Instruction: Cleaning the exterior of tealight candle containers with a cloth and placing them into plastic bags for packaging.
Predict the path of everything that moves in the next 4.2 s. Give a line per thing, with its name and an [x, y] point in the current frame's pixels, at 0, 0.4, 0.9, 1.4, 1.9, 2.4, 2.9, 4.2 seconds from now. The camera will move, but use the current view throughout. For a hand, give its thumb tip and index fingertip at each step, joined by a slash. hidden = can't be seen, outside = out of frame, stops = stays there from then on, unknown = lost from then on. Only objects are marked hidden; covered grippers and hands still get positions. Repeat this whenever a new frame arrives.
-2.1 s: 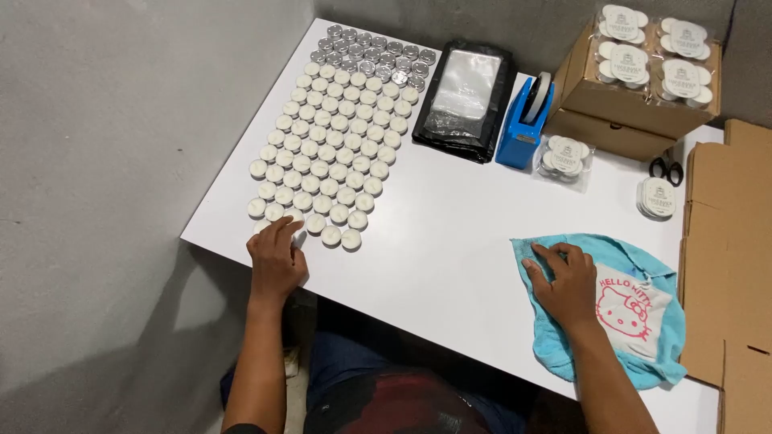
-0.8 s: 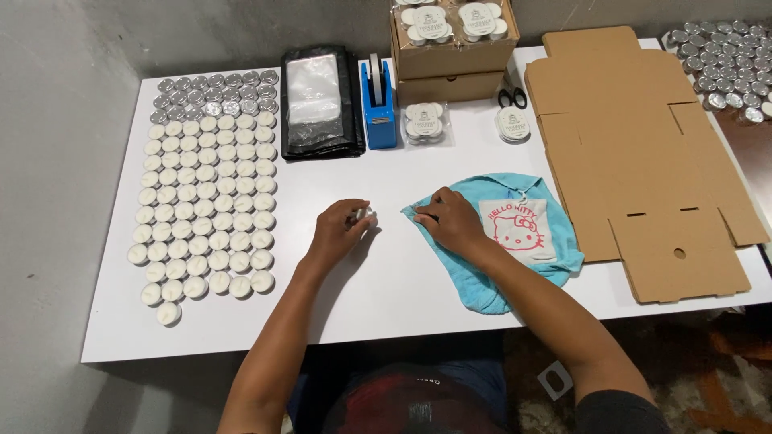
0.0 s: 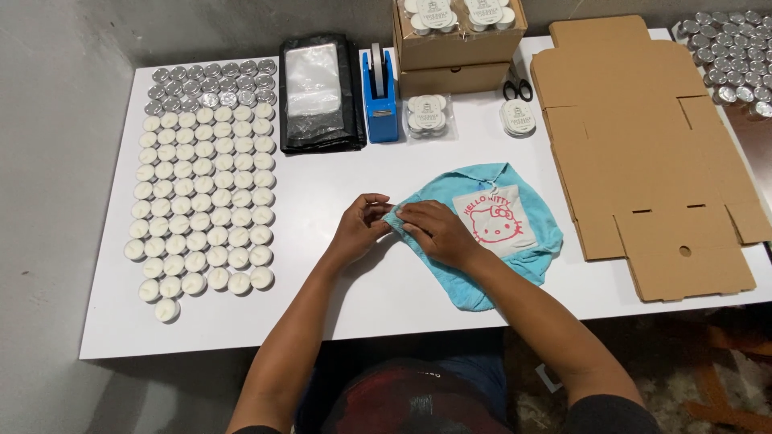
blue Hello Kitty cloth: [482, 235] [481, 234] [481, 235] [478, 234] [477, 234] [477, 235] [475, 235] [508, 244]
white tealight candle: [386, 219] [389, 220] [393, 213] [397, 218] [394, 223] [391, 217] [396, 218] [382, 183]
left hand: [393, 229]/[386, 199] [395, 227]/[388, 206] [387, 210]/[385, 200] [405, 216]/[401, 208] [395, 226]/[392, 205] [383, 210]/[388, 204] [396, 214]/[394, 206] [386, 191]/[378, 170]
right hand: [402, 224]/[395, 216] [405, 217]/[395, 208] [402, 221]/[402, 212] [402, 222]/[400, 219] [406, 217]/[399, 209] [403, 225]/[399, 216] [400, 223]/[402, 221] [432, 231]/[429, 218]

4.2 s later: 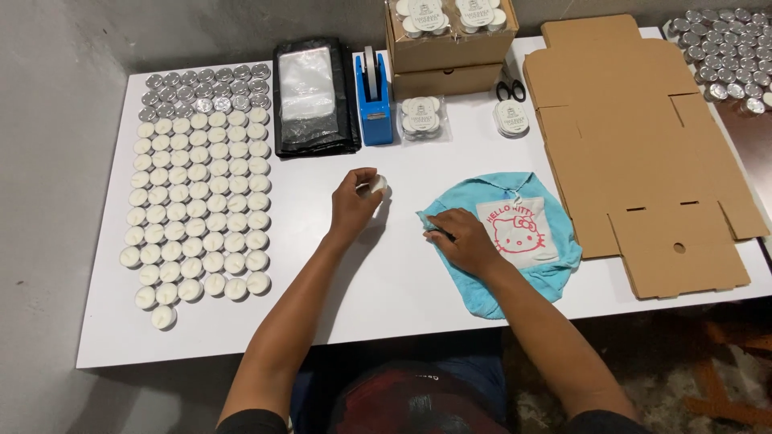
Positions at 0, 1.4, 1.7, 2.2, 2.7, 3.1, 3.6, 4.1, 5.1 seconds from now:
blue Hello Kitty cloth: [504, 244] [503, 237] [501, 238] [497, 238] [498, 237] [499, 237] [502, 239] [502, 240] [474, 231]
white tealight candle: [378, 184] [387, 164] stops
white tealight candle: [163, 317] [163, 317] [163, 317] [163, 317] [156, 315] [157, 316] [206, 248] [303, 197] [378, 207]
left hand: [381, 192]/[373, 172] [353, 229]/[347, 210] [324, 245]/[321, 229] [221, 272]/[216, 265] [170, 311]/[132, 309] [172, 311]/[135, 309] [221, 251]/[191, 242] [310, 204]/[294, 186] [386, 211]/[382, 194]
right hand: [428, 231]/[426, 219] [429, 227]/[422, 219] [429, 226]/[422, 217] [428, 228]/[422, 217] [431, 231]/[424, 218] [430, 231]/[425, 219] [428, 227]/[421, 219] [427, 224]/[418, 218] [395, 212]/[388, 202]

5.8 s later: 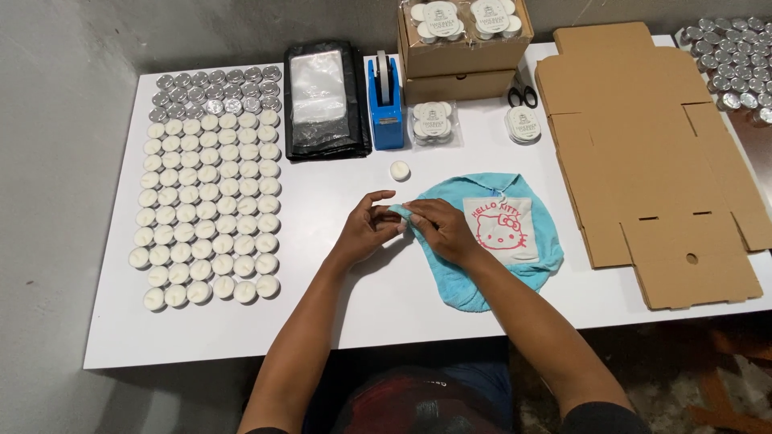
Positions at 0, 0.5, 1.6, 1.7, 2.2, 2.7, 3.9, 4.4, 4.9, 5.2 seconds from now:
blue Hello Kitty cloth: [486, 240] [489, 241] [486, 239] [486, 240] [486, 239] [485, 238] [498, 246] [509, 248] stops
white tealight candle: [396, 219] [404, 214] [406, 222] [407, 223] [402, 213] [399, 212] [398, 207] [377, 175] stops
left hand: [401, 231]/[392, 193] [403, 215]/[403, 198] [413, 222]/[412, 213] [412, 222]/[412, 212] [395, 211]/[397, 199] [403, 213]/[395, 205] [403, 215]/[395, 194] [381, 182]/[371, 162] [377, 192]/[371, 169] [367, 217]/[362, 195]
right hand: [412, 214]/[404, 207] [417, 210]/[407, 200] [414, 216]/[409, 210] [419, 214]/[411, 208] [414, 213]/[409, 207] [410, 220]/[408, 214] [427, 224]/[422, 218] [436, 220]/[432, 216] stops

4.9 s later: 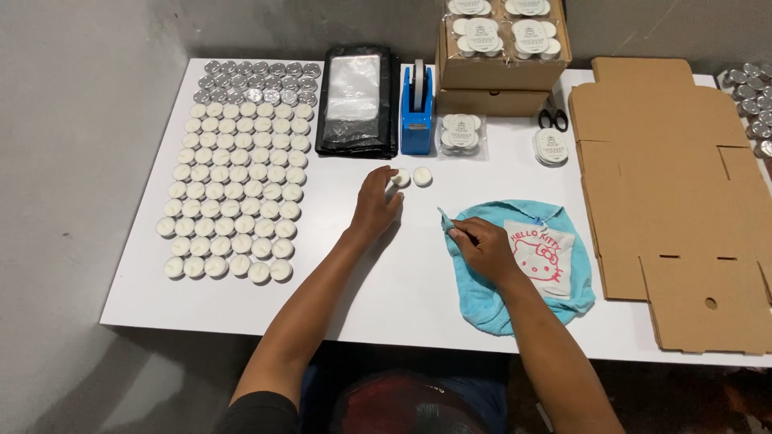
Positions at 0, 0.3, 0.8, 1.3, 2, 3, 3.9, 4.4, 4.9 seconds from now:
blue Hello Kitty cloth: [521, 264] [519, 263] [514, 261] [512, 264] [515, 262] [520, 262] [498, 252] stops
white tealight candle: [280, 270] [280, 270] [280, 270] [279, 268] [300, 253] [399, 208] [406, 222] [411, 224] [415, 220]
left hand: [398, 194]/[395, 171] [385, 217]/[383, 195] [337, 251]/[334, 231] [287, 271]/[272, 257] [307, 258]/[294, 239] [401, 217]/[396, 196] [414, 229]/[417, 209] [412, 230]/[411, 201] [409, 225]/[408, 201]
right hand: [453, 228]/[449, 223] [452, 228]/[448, 225] [453, 227]/[449, 224] [451, 227]/[447, 223] [451, 228]/[446, 224] [449, 221]/[444, 216] [420, 228]/[412, 216] [426, 220]/[420, 210] [425, 221]/[421, 211]

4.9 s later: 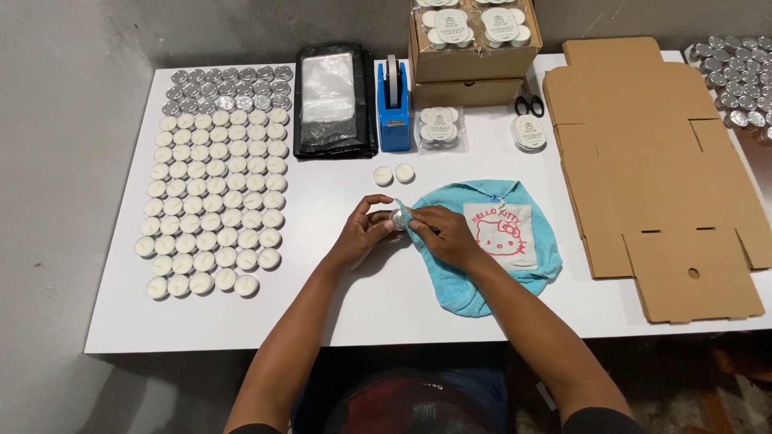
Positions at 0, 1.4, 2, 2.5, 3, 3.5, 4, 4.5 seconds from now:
blue Hello Kitty cloth: [485, 246] [480, 247] [482, 248] [482, 248] [479, 248] [479, 247] [481, 248] [516, 256]
white tealight candle: [401, 219] [398, 227] [399, 224] [396, 219] [401, 223] [401, 229] [399, 231] [371, 199]
left hand: [394, 225]/[392, 201] [403, 229]/[402, 213] [395, 226]/[395, 203] [396, 220]/[394, 208] [401, 226]/[396, 217] [404, 231]/[404, 221] [401, 235]/[400, 213] [374, 210]/[366, 186]
right hand: [410, 220]/[405, 210] [408, 225]/[403, 218] [410, 223]/[405, 216] [408, 229]/[404, 222] [406, 230]/[403, 224] [406, 230]/[404, 222] [410, 229]/[405, 214] [446, 229]/[443, 218]

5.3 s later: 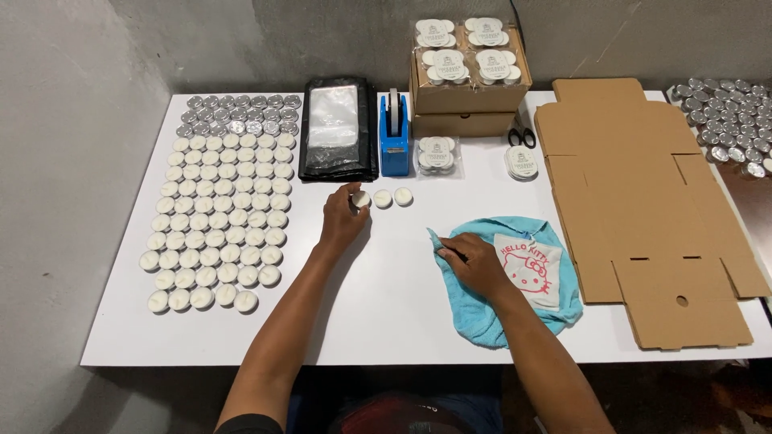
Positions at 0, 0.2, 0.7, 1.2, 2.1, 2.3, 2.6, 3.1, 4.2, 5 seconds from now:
white tealight candle: [246, 301] [246, 301] [246, 301] [246, 301] [246, 301] [246, 301] [245, 301] [243, 300] [280, 282] [367, 234]
left hand: [362, 209]/[356, 187] [362, 210]/[356, 188] [338, 196]/[343, 186] [326, 172]/[329, 162] [327, 176]/[328, 160] [321, 217]/[320, 209] [273, 287]/[268, 285] [255, 311]/[238, 296] [284, 293]/[269, 275] [371, 245]/[361, 227]

